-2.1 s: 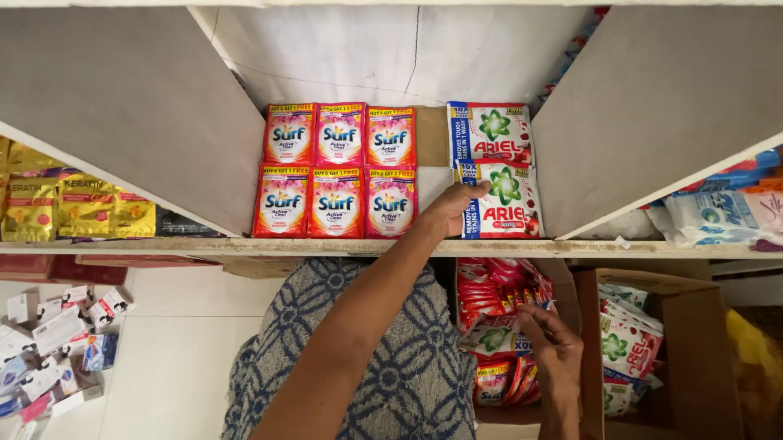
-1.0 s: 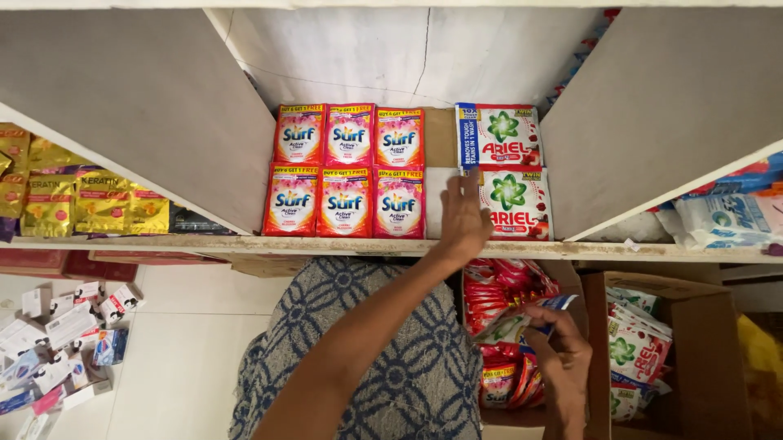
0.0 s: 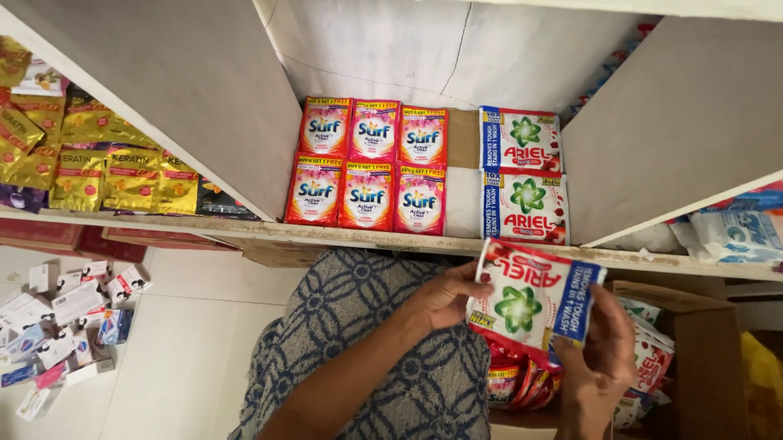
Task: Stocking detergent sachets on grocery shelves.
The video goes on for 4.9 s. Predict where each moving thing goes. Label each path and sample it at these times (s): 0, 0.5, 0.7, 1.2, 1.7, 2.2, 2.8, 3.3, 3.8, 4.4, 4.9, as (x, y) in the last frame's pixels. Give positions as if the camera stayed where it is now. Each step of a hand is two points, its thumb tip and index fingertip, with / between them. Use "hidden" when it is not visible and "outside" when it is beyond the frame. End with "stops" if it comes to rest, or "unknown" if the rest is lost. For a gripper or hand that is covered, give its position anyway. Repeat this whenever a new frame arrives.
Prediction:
Ariel detergent sachet: (535, 301) (524, 308) (519, 315) (514, 326) (515, 328) (515, 331) (516, 333) (516, 337) (516, 335) (536, 328) (515, 310)
left hand: (490, 291)/(501, 268) (491, 298)/(500, 273) (496, 305)/(508, 283) (497, 316)/(505, 293) (500, 321)/(507, 293) (502, 324)/(509, 296) (505, 323)/(510, 302) (506, 307)/(509, 301) (504, 306)/(508, 304) (496, 323)/(507, 302) (479, 288)/(488, 278)
right hand: (559, 340)/(597, 290) (558, 319)/(585, 293) (555, 323)/(576, 294) (540, 327)/(543, 322) (533, 329)/(537, 314) (530, 331)/(534, 319) (533, 330)/(538, 323) (534, 329)/(540, 322) (536, 327)/(541, 323) (573, 328)/(569, 322) (554, 318)/(552, 304)

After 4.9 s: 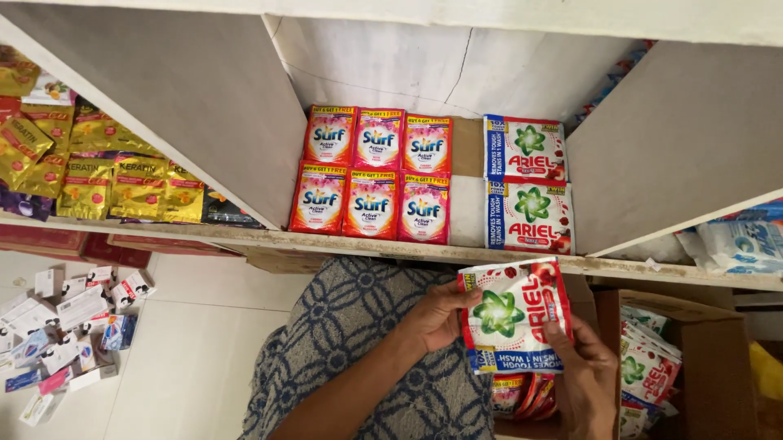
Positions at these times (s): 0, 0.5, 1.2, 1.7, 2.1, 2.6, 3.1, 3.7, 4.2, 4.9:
Ariel detergent sachet: (514, 317) (531, 331) (535, 350) (527, 335) (530, 336) (513, 344) (507, 341) (499, 340) (501, 344) (493, 314)
left hand: (478, 294)/(487, 284) (510, 325)/(514, 312) (528, 353)/(533, 344) (490, 335)/(486, 289) (484, 321)/(482, 310) (480, 311)/(479, 304) (474, 309)/(485, 300) (475, 327)/(487, 308) (473, 331)/(485, 309) (465, 308)/(472, 296)
right hand: (553, 325)/(551, 310) (549, 347)/(548, 333) (524, 353)/(535, 326) (554, 350)/(555, 334) (576, 342)/(570, 337) (573, 325)/(572, 322) (569, 326)/(562, 322) (551, 330)/(555, 328) (553, 335)/(551, 321) (537, 325)/(545, 320)

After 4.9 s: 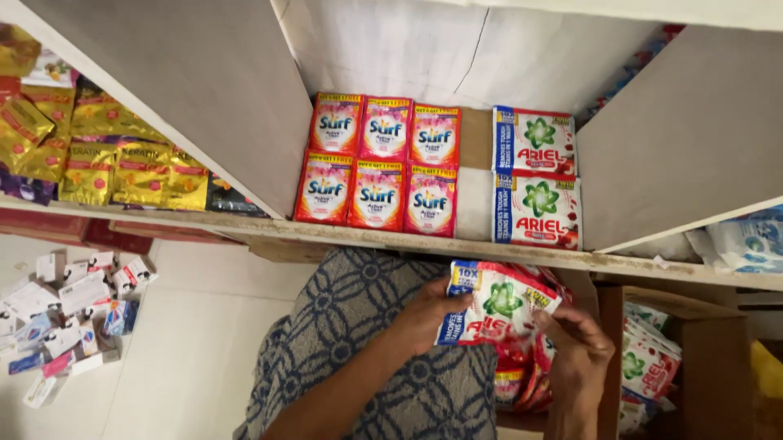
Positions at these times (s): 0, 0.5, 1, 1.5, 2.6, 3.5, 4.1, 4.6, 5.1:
Ariel detergent sachet: (498, 307) (500, 309) (499, 314) (489, 304) (490, 284) (493, 275) (492, 276) stops
left hand: (471, 299)/(477, 288) (473, 302)/(481, 292) (465, 297)/(475, 282) (459, 285)/(469, 275) (457, 267)/(465, 259) (454, 242)/(472, 248) (449, 238)/(467, 239) (447, 236)/(471, 245) (460, 247)/(473, 249)
right hand: (542, 318)/(550, 314) (542, 315)/(547, 304) (550, 317)/(554, 305) (524, 313)/(525, 302) (522, 316)/(529, 294) (530, 306)/(536, 287) (528, 309)/(534, 287) (528, 310)/(534, 291) (527, 312)/(533, 294)

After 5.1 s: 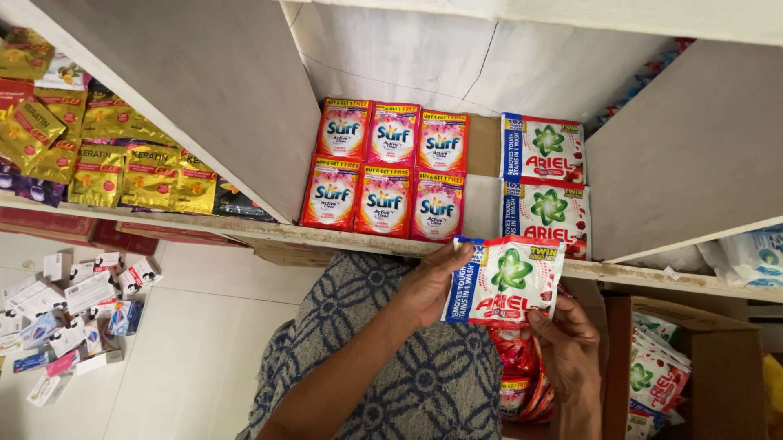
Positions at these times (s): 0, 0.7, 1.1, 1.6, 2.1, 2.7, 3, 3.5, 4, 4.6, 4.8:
Ariel detergent sachet: (504, 282) (541, 293) (536, 287) (537, 287) (538, 288) (509, 277) (503, 276) (504, 271) (503, 266) (522, 230) (533, 200)
left hand: (468, 248)/(481, 251) (507, 295)/(526, 280) (502, 277)/(505, 262) (504, 285)/(500, 276) (498, 287)/(498, 273) (468, 247)/(466, 251) (456, 241)/(455, 245) (464, 263)/(460, 244) (462, 256)/(458, 237) (482, 226)/(495, 212) (499, 211)/(507, 179)
right hand: (535, 315)/(541, 298) (539, 307)/(545, 287) (538, 307)/(546, 291) (537, 307)/(541, 290) (540, 304)/(544, 286) (542, 305)/(547, 293) (543, 306)/(550, 295) (552, 295)/(551, 282) (542, 299)/(552, 278) (566, 261)/(569, 246) (570, 230)/(573, 218)

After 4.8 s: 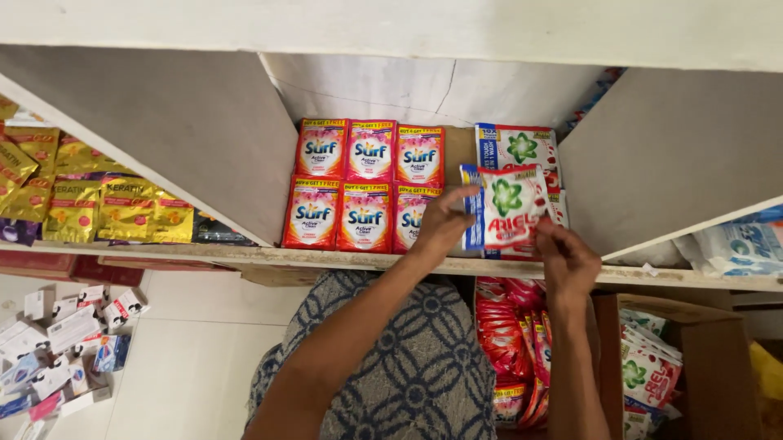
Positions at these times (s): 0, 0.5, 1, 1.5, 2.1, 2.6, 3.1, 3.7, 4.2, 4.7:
Ariel detergent sachet: (505, 208) (517, 164) stops
left hand: (475, 220)/(480, 189) (482, 183)/(493, 146) (485, 175)/(493, 138) (493, 190)/(491, 155) (493, 188)/(490, 150) (454, 197)/(438, 164) (439, 197)/(421, 162) (377, 205)/(352, 175) (375, 207)/(349, 175) (396, 212)/(373, 177)
right hand: (542, 235)/(544, 224) (540, 201)/(545, 182) (546, 205)/(550, 177) (535, 208)/(541, 182) (526, 202)/(538, 183) (497, 235)/(503, 214) (469, 245)/(476, 226) (462, 246)/(473, 228) stops

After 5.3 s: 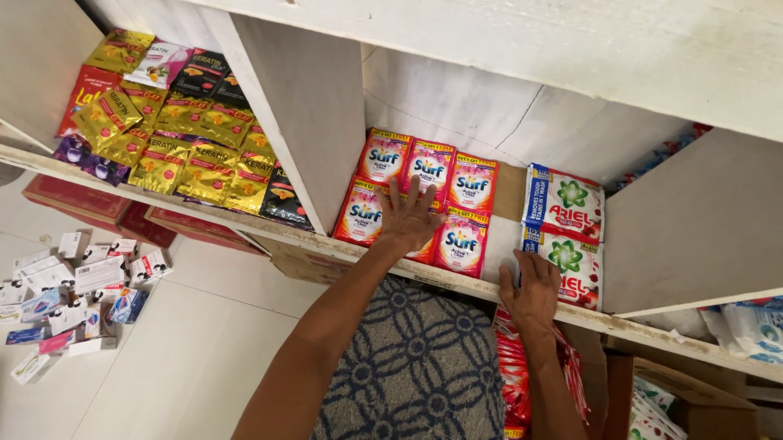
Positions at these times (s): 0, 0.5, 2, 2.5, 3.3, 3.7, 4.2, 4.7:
left hand: (447, 215)/(432, 185) (469, 223)/(457, 190) (535, 330)/(540, 319) (575, 368)/(583, 341) (553, 362)/(555, 353) (532, 351)/(533, 351) (545, 351)/(539, 352) (542, 356)/(537, 356)
right hand: (506, 269)/(517, 252) (506, 268)/(517, 251) (545, 330)/(551, 322) (545, 362)/(557, 341) (518, 402)/(513, 407) (487, 431)/(496, 430) (508, 435)/(515, 429) (482, 430)/outside

